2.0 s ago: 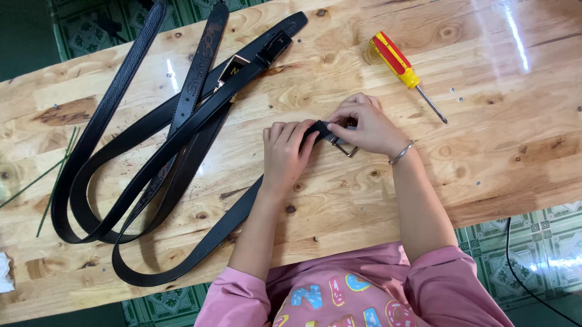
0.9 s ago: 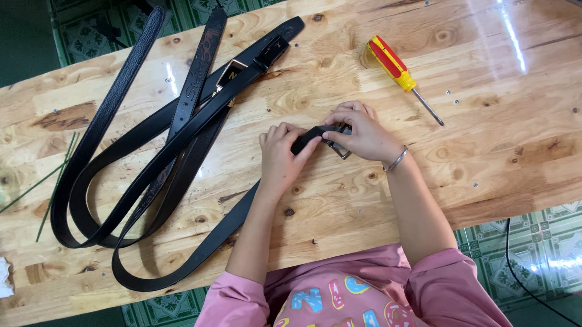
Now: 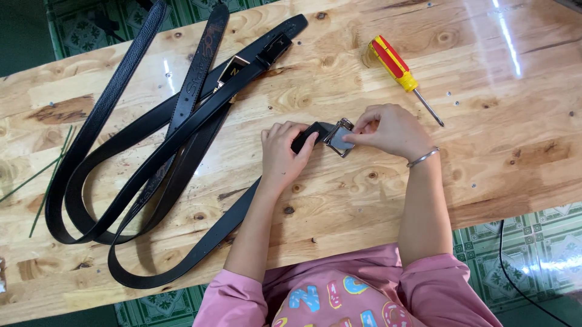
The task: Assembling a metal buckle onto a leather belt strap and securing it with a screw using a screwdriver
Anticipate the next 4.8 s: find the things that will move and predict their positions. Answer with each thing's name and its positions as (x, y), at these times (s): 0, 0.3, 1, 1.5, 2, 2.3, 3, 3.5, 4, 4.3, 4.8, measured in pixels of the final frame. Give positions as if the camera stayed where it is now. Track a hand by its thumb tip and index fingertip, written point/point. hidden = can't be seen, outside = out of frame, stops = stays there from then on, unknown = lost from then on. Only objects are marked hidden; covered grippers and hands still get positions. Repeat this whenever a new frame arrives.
silver metal pin buckle: (340, 137) (339, 117) (335, 121) (330, 125) (341, 111) (339, 113) (335, 105) stops
left hand: (316, 134)/(312, 130) (318, 137)/(310, 131) (316, 134)/(311, 133) (316, 135)/(314, 132) (314, 135)/(313, 132) (316, 135)/(313, 132) (316, 133)/(311, 134) (312, 130)/(308, 122) stops
right hand: (348, 143)/(357, 140) (347, 117)/(350, 113) (346, 103)/(339, 110) (343, 120)/(335, 108) (356, 104)/(349, 94) (351, 108)/(348, 86) (328, 140)/(331, 130) (329, 137)/(330, 127) (323, 138)/(322, 126) (326, 134)/(323, 118) (323, 126)/(321, 121)

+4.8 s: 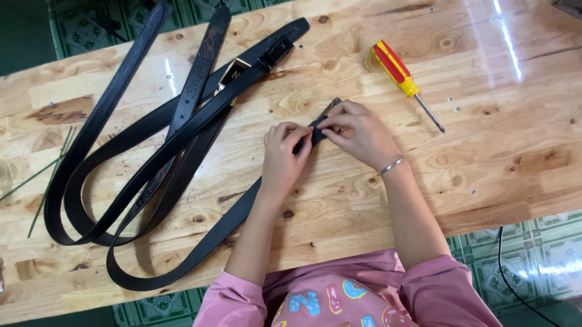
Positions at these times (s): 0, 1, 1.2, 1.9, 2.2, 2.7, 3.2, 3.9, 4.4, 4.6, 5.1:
silver metal pin buckle: (333, 106) (333, 106) (333, 106) (332, 118) (332, 123) (335, 123) (340, 123) (339, 110) stops
small silver screw: (271, 111) hidden hidden (289, 105) hidden hidden hidden (309, 132) stops
left hand: (311, 132)/(313, 131) (308, 152)/(309, 140) (303, 151)/(306, 137) (307, 154)/(308, 138) (304, 153)/(308, 135) (304, 151)/(308, 135) (304, 151)/(310, 136) (309, 140)/(305, 134) stops
right hand: (323, 132)/(321, 126) (277, 116)/(274, 112) (283, 115)/(274, 109) (291, 107)/(291, 106) (308, 110)/(310, 103) (324, 112)/(324, 102) (325, 103)/(328, 99) (314, 135)/(310, 132) (313, 137)/(312, 136) (315, 137)/(313, 136) (314, 134)/(314, 128)

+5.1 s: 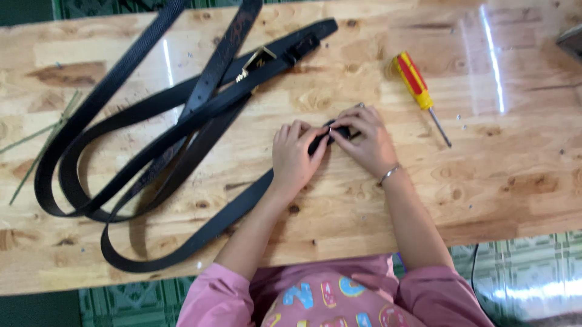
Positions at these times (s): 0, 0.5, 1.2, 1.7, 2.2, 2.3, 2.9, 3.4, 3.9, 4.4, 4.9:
red and yellow screwdriver: (422, 96) (422, 96) (422, 96) (422, 96) (422, 96) (422, 96) (415, 88) (382, 123) (376, 129) (370, 127) (364, 115)
right hand: (333, 132)/(334, 126) (329, 132)/(333, 127) (334, 133)/(331, 128) (334, 131)/(333, 127) (338, 132)/(336, 127) (335, 134)/(339, 125) (415, 96)/(413, 98) (372, 130)/(374, 116) (366, 135)/(353, 143) (348, 126)/(357, 134) (345, 106)/(409, 71)

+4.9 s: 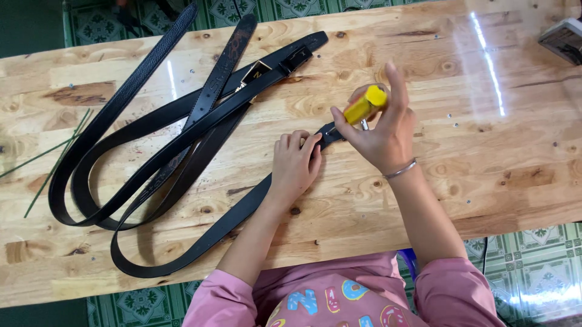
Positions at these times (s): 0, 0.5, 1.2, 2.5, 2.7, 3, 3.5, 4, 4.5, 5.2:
red and yellow screwdriver: (353, 114) (356, 112) (363, 106) (358, 114) (361, 113) (359, 112) (352, 113) stops
small silver screw: (327, 134) (329, 131) (341, 128) (336, 131) (337, 129) (335, 131) stops
left hand: (318, 147)/(319, 135) (317, 147)/(319, 135) (319, 147)/(323, 134) (341, 200)/(337, 209) (383, 307)/(405, 296) (409, 306)/(401, 292) (399, 301)/(399, 286) (388, 300)/(405, 297) (369, 279)/(408, 299) (383, 291)/(394, 297)
right hand: (335, 106)/(389, 69) (350, 105)/(362, 76) (359, 106)/(358, 65) (359, 119)/(347, 81) (359, 125)/(353, 79) (356, 113)/(355, 90) (341, 112)/(342, 98) (350, 118)/(353, 88) (353, 126)/(360, 94) (339, 118)/(348, 94)

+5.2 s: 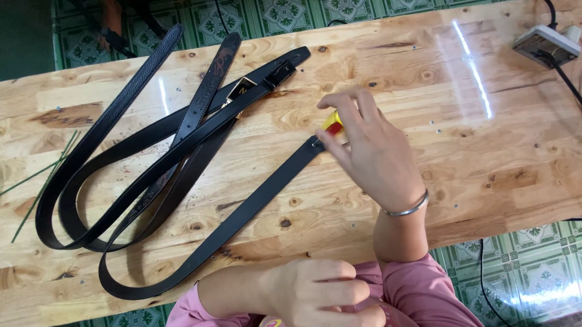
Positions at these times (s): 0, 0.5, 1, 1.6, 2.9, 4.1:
left hand: (364, 304)/(376, 309) (358, 301)/(385, 323) (358, 311)/(389, 320) (361, 292)/(393, 321) (317, 155)/(308, 137) (318, 155)/(308, 137)
right hand: (318, 133)/(325, 110) (345, 140)/(329, 108) (325, 140)/(320, 102) (337, 140)/(321, 104) (321, 141)/(321, 120) (334, 121)/(330, 104)

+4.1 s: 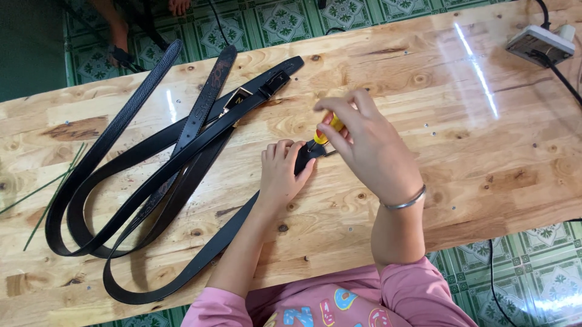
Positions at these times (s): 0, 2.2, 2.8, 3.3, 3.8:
black leather belt strap: (212, 248) (223, 252) stops
left hand: (313, 160)/(303, 143) outside outside outside outside
right hand: (321, 126)/(316, 110) (335, 139)/(317, 110) (328, 134)/(324, 107) (334, 137)/(326, 107) (321, 145)/(313, 129)

